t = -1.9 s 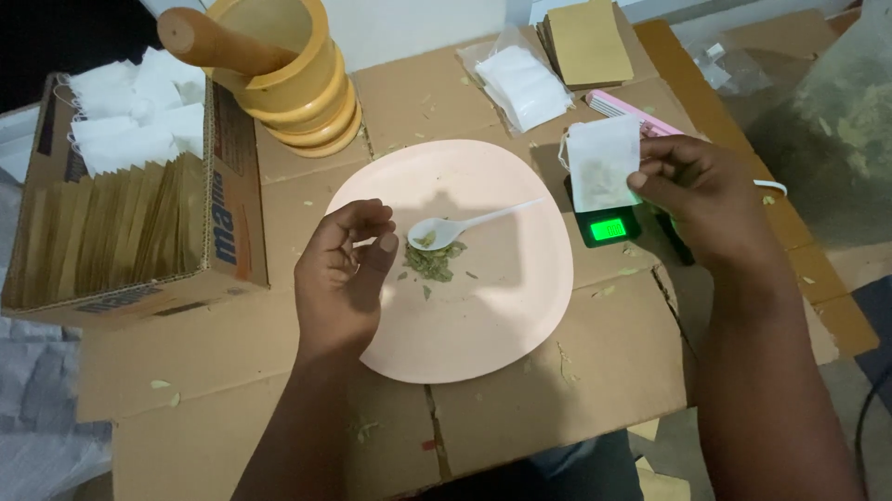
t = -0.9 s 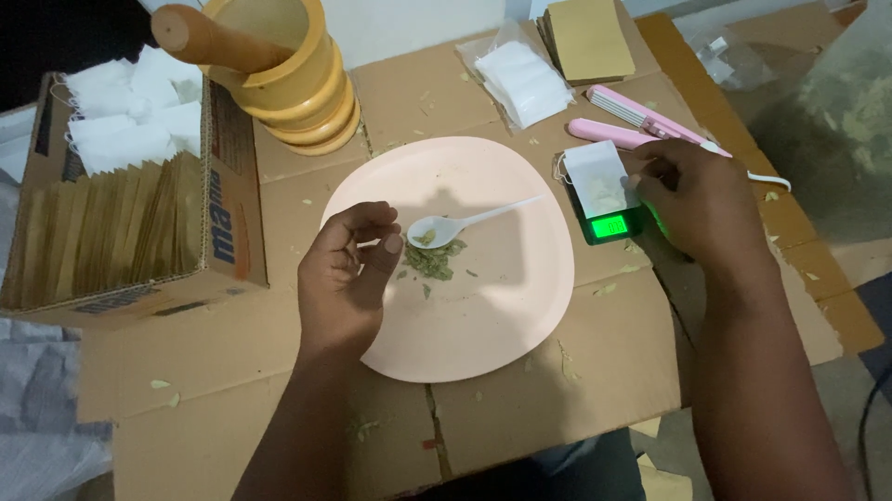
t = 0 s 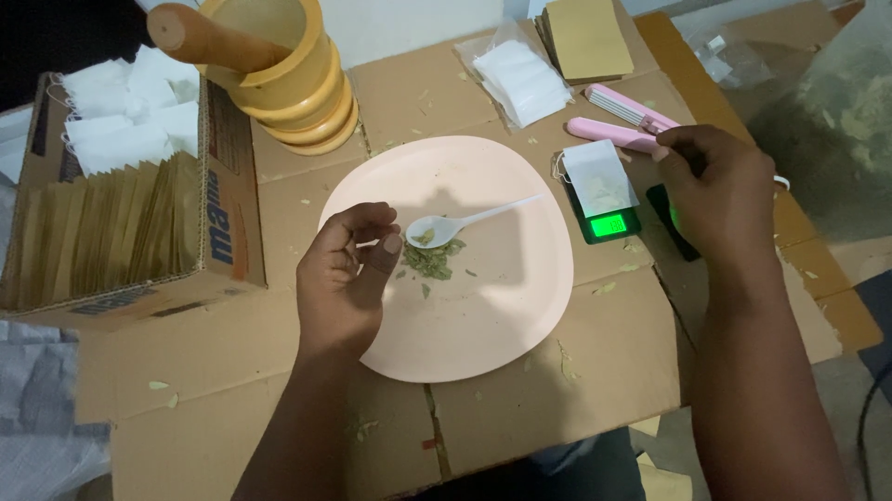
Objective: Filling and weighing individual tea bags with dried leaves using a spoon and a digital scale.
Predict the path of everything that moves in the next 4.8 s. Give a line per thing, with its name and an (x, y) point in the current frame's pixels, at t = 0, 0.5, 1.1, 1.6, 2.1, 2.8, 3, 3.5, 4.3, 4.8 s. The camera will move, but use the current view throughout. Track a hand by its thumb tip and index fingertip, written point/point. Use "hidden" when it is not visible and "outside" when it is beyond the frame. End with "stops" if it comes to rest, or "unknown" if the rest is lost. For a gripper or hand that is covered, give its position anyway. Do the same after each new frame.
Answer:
white tea bag with leaves: (598, 178) (598, 178) (598, 178) (598, 178) (598, 178) (600, 182) (600, 177) (444, 211) (370, 233) (370, 236)
left hand: (395, 238)/(388, 215) (395, 238)/(391, 216) (397, 238)/(391, 218) (394, 238)/(392, 218) (393, 238)/(390, 218) (391, 238)/(388, 217) (390, 239)/(386, 217) (410, 255)/(383, 200) (357, 223)/(361, 220) (363, 232)/(355, 213)
right hand: (662, 153)/(658, 140) (663, 152)/(656, 144) (665, 154)/(656, 142) (652, 154)/(646, 136) (587, 139)/(569, 137) (578, 136)/(568, 145) (569, 127)/(585, 120) (468, 156)/(466, 180) (489, 219)/(474, 203) (499, 222)/(485, 212)

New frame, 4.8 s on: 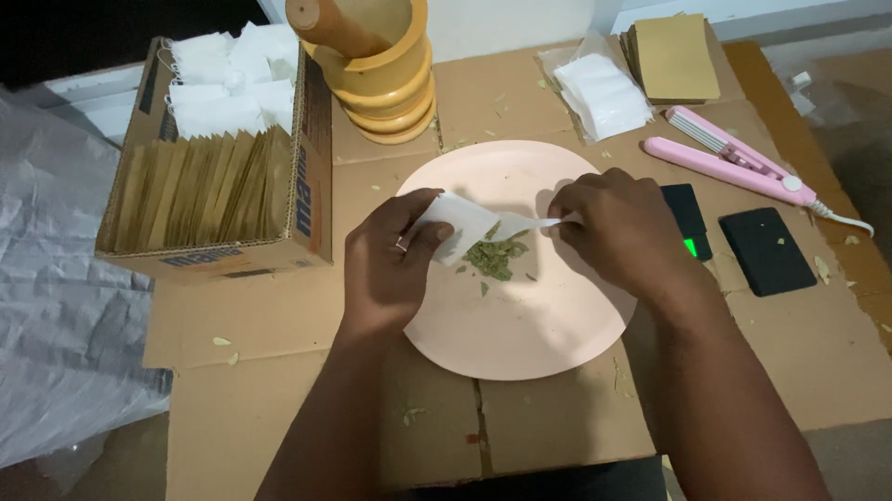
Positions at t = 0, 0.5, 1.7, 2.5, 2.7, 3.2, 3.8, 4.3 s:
white tea bag with leaves: (457, 225) (471, 242) (471, 252) (470, 245) (471, 244) (473, 246) (478, 244) (475, 222)
white plastic spoon: (537, 223) (556, 164) (514, 211) (538, 213) (540, 215) (556, 202) (554, 196) (565, 182)
left hand: (442, 222)/(436, 202) (448, 226)/(443, 218) (462, 237)/(459, 230) (454, 233)/(464, 229) (457, 233)/(464, 237) (456, 236)/(466, 229) (460, 237)/(467, 232) (464, 249)/(445, 183)
right hand: (569, 229)/(556, 218) (562, 187)/(562, 168) (497, 237)/(497, 220) (570, 219)/(561, 198) (572, 225)/(562, 207) (567, 201)/(588, 181) (568, 172)/(581, 180) (598, 150)/(608, 157)

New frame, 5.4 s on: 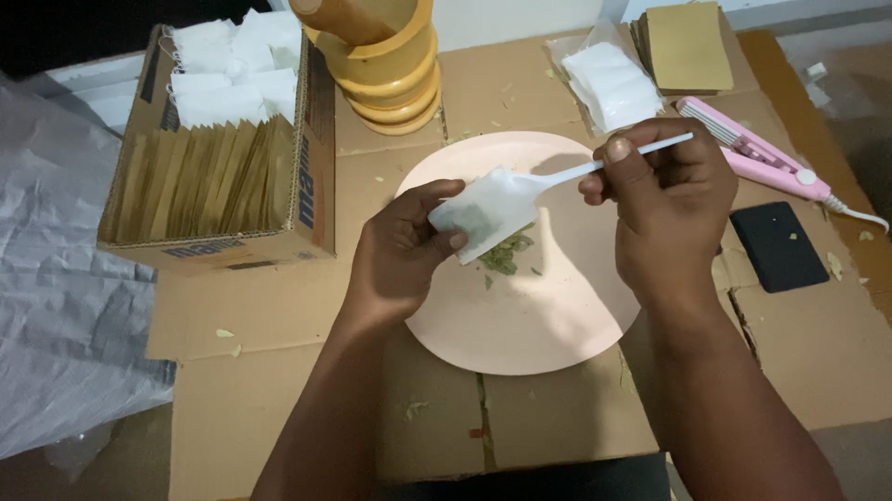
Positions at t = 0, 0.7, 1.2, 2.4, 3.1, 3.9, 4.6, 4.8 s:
white tea bag with leaves: (484, 214) (488, 217) (487, 215) (480, 213) (473, 213) (468, 210) stops
white plastic spoon: (577, 171) (564, 180) (562, 179) (565, 177) (569, 174) (567, 172) (558, 180) (567, 172)
left hand: (462, 236)/(457, 191) (462, 235)/(459, 190) (462, 232)/(463, 200) (456, 229)/(456, 193) (444, 222)/(449, 176) (439, 219)/(447, 177) stops
right hand: (617, 138)/(625, 146) (598, 145)/(604, 153) (601, 142)/(610, 149) (606, 143)/(616, 147) (605, 144)/(615, 146) (611, 142)/(619, 145) (596, 147)/(606, 150) (605, 142)/(614, 144)

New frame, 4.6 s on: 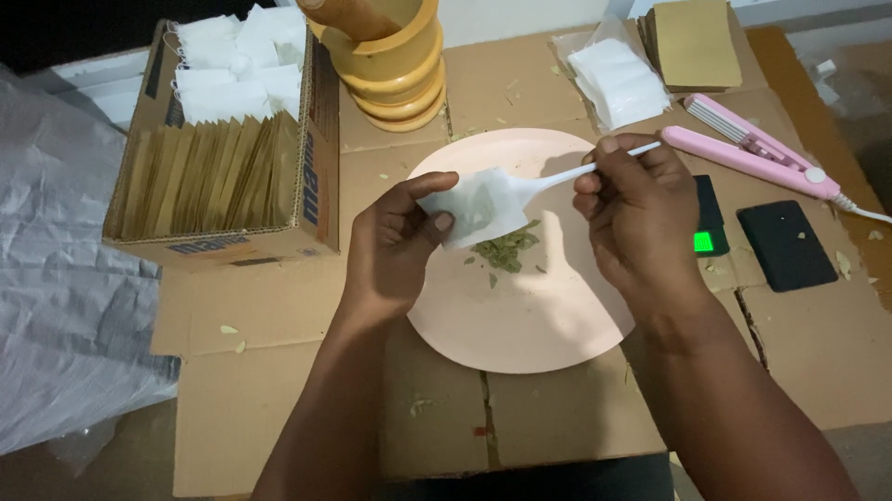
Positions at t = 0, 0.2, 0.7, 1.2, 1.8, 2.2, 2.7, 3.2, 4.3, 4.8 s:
white tea bag with leaves: (474, 209) (473, 205) (468, 205) (464, 217) (447, 217) (453, 218) (449, 215) (476, 214) (495, 221) (491, 226)
left hand: (444, 218)/(453, 174) (443, 214)/(449, 173) (440, 212)/(446, 168) (490, 245)/(446, 158) (462, 238)/(449, 170) (473, 243)/(457, 173) (489, 232)/(458, 166) (524, 255)/(464, 164) (473, 220)/(478, 211) (474, 213)/(472, 199)
right hand: (603, 144)/(614, 147) (613, 139)/(622, 141) (611, 142)/(620, 143) (606, 143)/(614, 146) (613, 139)/(627, 138) (600, 148)/(623, 140) (598, 149)/(620, 127) (500, 214)/(495, 201) (517, 199)/(497, 197) (513, 214)/(509, 183)

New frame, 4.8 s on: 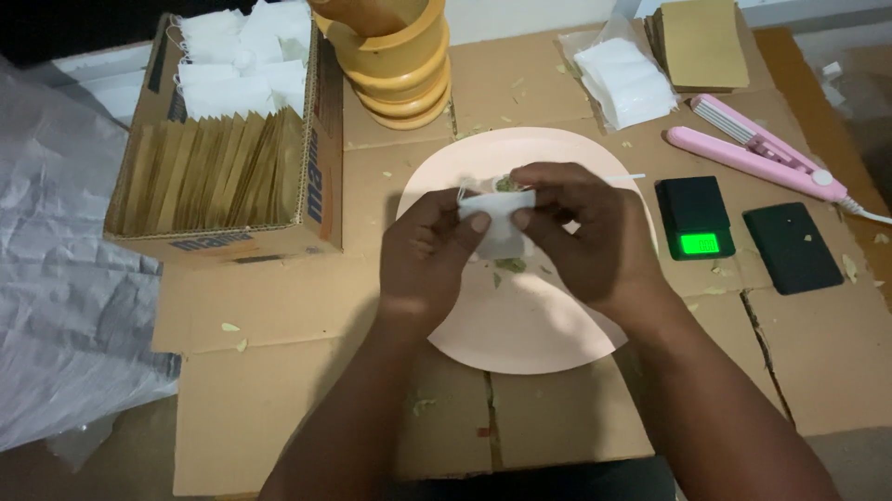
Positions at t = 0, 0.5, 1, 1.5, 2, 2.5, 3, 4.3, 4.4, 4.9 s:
left hand: (481, 212)/(478, 197) (475, 207)/(476, 199) (474, 215)/(475, 210) (462, 209)/(460, 205) (473, 213)/(472, 212) (476, 215)/(472, 219) (477, 217)/(475, 224) (479, 218)/(480, 215) (476, 219)/(465, 239) (479, 218)/(482, 213)
right hand: (520, 213)/(517, 182) (516, 209)/(518, 192) (524, 210)/(519, 179) (572, 174)/(570, 141) (737, 197)/(719, 180) (723, 206)/(705, 179) (725, 210)/(706, 179) (724, 210)/(704, 175) (725, 210)/(705, 179) (724, 206)/(701, 182)

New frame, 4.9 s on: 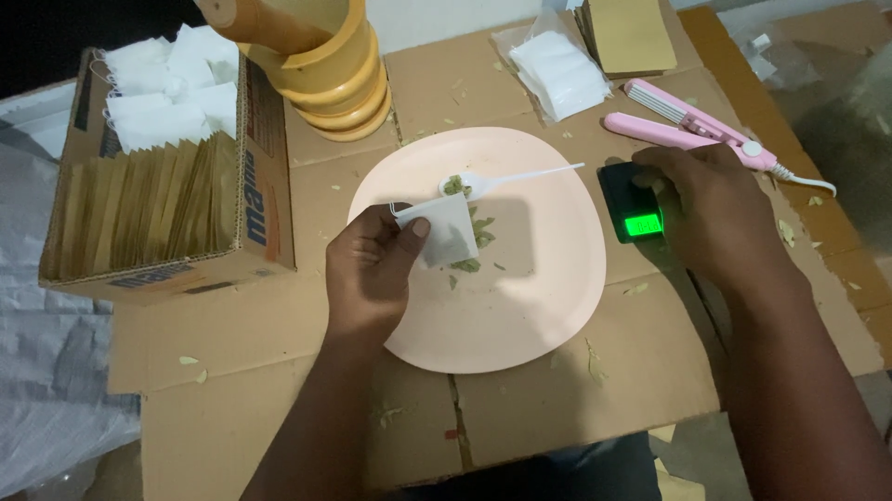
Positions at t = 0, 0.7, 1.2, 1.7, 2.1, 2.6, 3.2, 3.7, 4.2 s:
white tea bag with leaves: (439, 231) (440, 230) (440, 232) (440, 231) (442, 232) (482, 245) (652, 149) (645, 166) (634, 178)
left hand: (421, 223)/(425, 217) (422, 222)/(424, 215) (422, 223)/(425, 223) (423, 222)/(424, 222) (424, 222)/(427, 218) (461, 241)/(461, 230) (445, 237)/(446, 217) stops
right hand: (659, 185)/(636, 165) (700, 206)/(681, 157) (675, 211)/(672, 165) (673, 214)/(673, 171) (673, 201)/(668, 163) (518, 265)/(515, 231) (676, 167)/(680, 163) (676, 179)/(676, 179) (678, 166)/(685, 163)

